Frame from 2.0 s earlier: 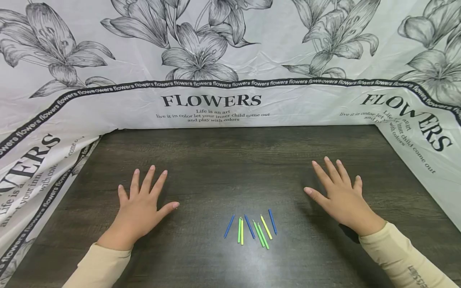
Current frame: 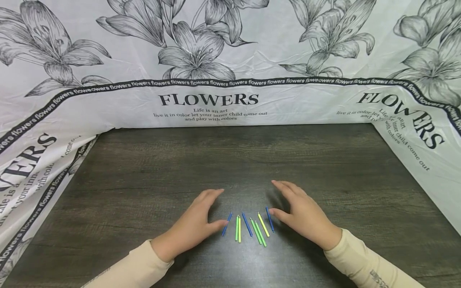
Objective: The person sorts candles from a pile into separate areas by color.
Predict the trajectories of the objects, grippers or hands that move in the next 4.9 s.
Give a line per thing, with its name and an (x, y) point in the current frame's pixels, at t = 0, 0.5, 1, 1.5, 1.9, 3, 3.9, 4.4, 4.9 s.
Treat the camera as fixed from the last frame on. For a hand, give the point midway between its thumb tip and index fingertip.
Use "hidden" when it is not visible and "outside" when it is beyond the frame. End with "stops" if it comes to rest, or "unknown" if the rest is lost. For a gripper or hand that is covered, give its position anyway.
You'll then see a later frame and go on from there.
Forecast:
blue candle: (270, 220) (270, 220) (270, 220) (270, 218) (270, 218) (271, 216) (271, 214) (270, 209) (266, 194)
left hand: (222, 206) (225, 211) (225, 217) (228, 221) stops
right hand: (269, 198) (269, 202) (266, 211) (266, 216) (268, 218) (268, 215) (269, 215) (268, 209) (264, 195)

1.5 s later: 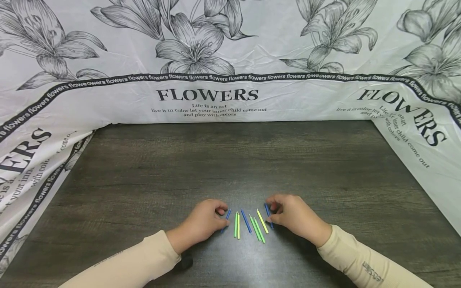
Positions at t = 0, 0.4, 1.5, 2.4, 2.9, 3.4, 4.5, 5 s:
blue candle: (269, 216) (269, 215) (270, 213) (270, 212) (269, 206) (265, 192) (255, 166) (257, 161)
right hand: (265, 214) (267, 215) (268, 213) (268, 212) (267, 206) (264, 192) (252, 165) (255, 158)

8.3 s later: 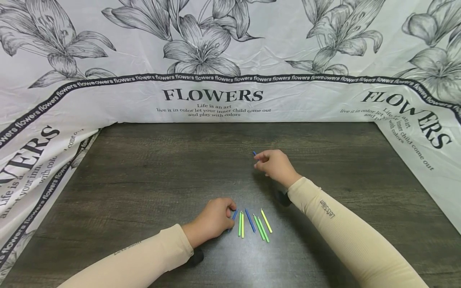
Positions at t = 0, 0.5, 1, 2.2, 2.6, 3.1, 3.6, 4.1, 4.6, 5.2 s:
blue candle: (233, 220) (233, 220) (233, 219) (232, 220) (233, 219) (233, 219) (230, 218) (229, 216) (228, 211) (228, 209)
right hand: (253, 163) (252, 176) (252, 190) (248, 215) (248, 219) stops

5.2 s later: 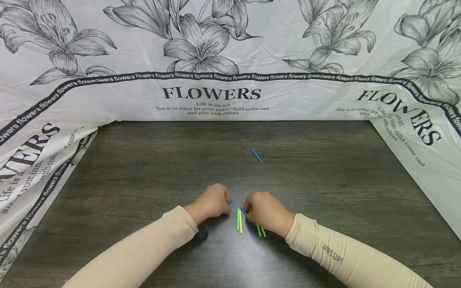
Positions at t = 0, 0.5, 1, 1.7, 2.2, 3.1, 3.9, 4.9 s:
blue candle: (227, 204) (227, 197) (228, 186) (239, 168) (242, 159) (250, 156) (253, 155) (253, 154)
left hand: (224, 208) (225, 199) (227, 185) (236, 166) (240, 157) (247, 152) stops

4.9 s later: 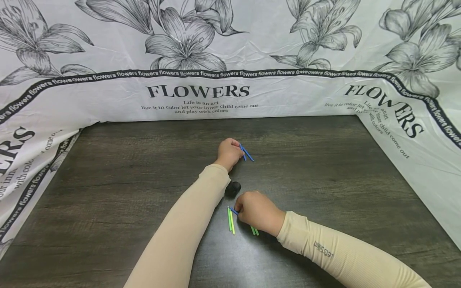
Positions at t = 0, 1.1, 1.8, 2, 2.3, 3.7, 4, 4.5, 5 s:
left hand: (240, 150) (239, 150) (233, 141) (232, 139) (232, 142) (219, 180) (220, 191) (220, 207) (223, 215)

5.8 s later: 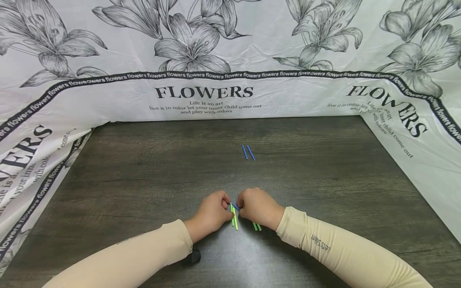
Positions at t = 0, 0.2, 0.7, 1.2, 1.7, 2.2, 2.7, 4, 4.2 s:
blue candle: (241, 210) (240, 210) (241, 206) (248, 191) (253, 175) (257, 162) (258, 152) stops
right hand: (239, 213) (239, 213) (240, 207) (245, 190) (251, 175) (255, 162) (256, 152) stops

